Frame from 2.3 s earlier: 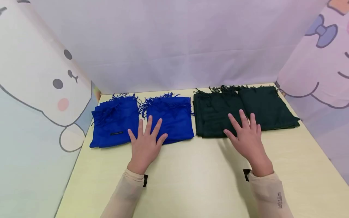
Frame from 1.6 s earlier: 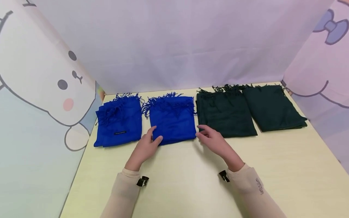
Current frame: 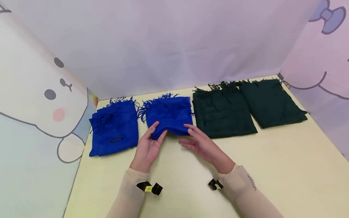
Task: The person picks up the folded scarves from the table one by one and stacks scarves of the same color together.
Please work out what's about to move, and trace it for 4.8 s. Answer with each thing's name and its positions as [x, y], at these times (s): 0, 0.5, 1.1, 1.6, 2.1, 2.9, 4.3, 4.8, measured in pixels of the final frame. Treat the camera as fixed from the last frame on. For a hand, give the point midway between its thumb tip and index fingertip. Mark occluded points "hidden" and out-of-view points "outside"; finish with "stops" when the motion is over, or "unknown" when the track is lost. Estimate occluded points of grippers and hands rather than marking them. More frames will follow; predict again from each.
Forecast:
blue fringed scarf: [170, 117] [170, 119] [170, 126] [170, 132] stops
left hand: [155, 125] [156, 134] [156, 143] [156, 152] [155, 156] [123, 141] [90, 145] [91, 141]
right hand: [187, 128] [187, 128] [189, 138] [190, 145] [191, 148] [192, 137] [133, 134] [132, 135]

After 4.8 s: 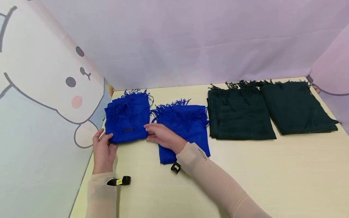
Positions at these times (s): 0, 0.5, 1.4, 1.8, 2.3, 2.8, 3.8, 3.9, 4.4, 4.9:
left hand: [104, 131] [109, 130] [100, 136] [110, 135] [108, 129] [113, 128] [115, 126] [114, 125] [108, 122] [100, 121]
right hand: [143, 129] [140, 131] [134, 126] [135, 124] [138, 125] [140, 124] [145, 121] [145, 121] [144, 116] [143, 113]

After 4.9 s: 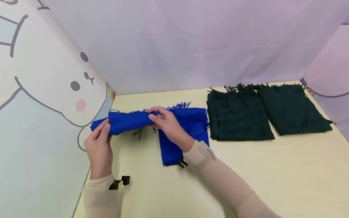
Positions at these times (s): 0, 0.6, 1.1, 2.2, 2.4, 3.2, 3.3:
blue scarf with black label: [128, 122] [124, 124] [124, 122] [152, 109] [160, 105] [178, 80] [176, 76]
left hand: [106, 123] [100, 122] [100, 120] [131, 105] [139, 100] [160, 78] [159, 75]
right hand: [147, 115] [145, 110] [148, 110] [177, 96] [185, 93] [205, 76] [205, 74]

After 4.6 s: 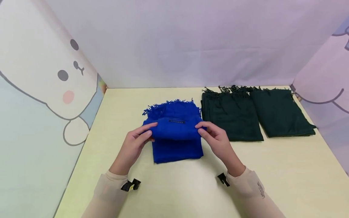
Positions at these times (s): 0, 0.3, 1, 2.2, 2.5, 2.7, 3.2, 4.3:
blue scarf with black label: [174, 122] [174, 128] [176, 136] [175, 125] stops
left hand: [153, 129] [155, 141] [160, 161] [167, 137] [206, 143] [212, 141] [208, 132] [216, 142]
right hand: [199, 130] [196, 143] [197, 159] [216, 143] [249, 139] [263, 142] [265, 140] [253, 127]

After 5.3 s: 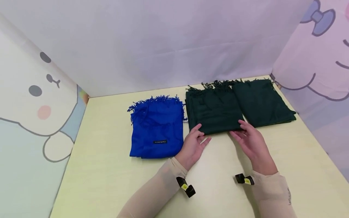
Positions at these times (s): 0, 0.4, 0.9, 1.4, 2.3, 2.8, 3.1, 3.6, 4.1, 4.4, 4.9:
dark green fringed scarf: [215, 111] [215, 112] [216, 116] [217, 121] [217, 124] [217, 125] [217, 125] [216, 126] [216, 127] [214, 124] [214, 124]
left hand: [202, 129] [202, 130] [203, 134] [203, 140] [204, 147] [204, 148] [203, 149] [203, 150] [202, 150] [211, 150] [254, 142]
right hand: [242, 122] [243, 123] [247, 127] [250, 132] [249, 138] [248, 139] [247, 141] [247, 141] [244, 144] [257, 138] [276, 136]

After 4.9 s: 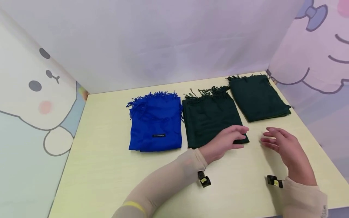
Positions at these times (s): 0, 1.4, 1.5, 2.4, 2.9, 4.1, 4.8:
dark green fringed scarf: [258, 97] [258, 97] [258, 97] [257, 96] [257, 96] [261, 101] [269, 104]
left hand: [249, 135] [256, 117] [258, 116] [265, 114] [262, 114] [262, 114] [260, 107]
right hand: [270, 130] [288, 117] [288, 116] [279, 110] [284, 106] [292, 109] [301, 104]

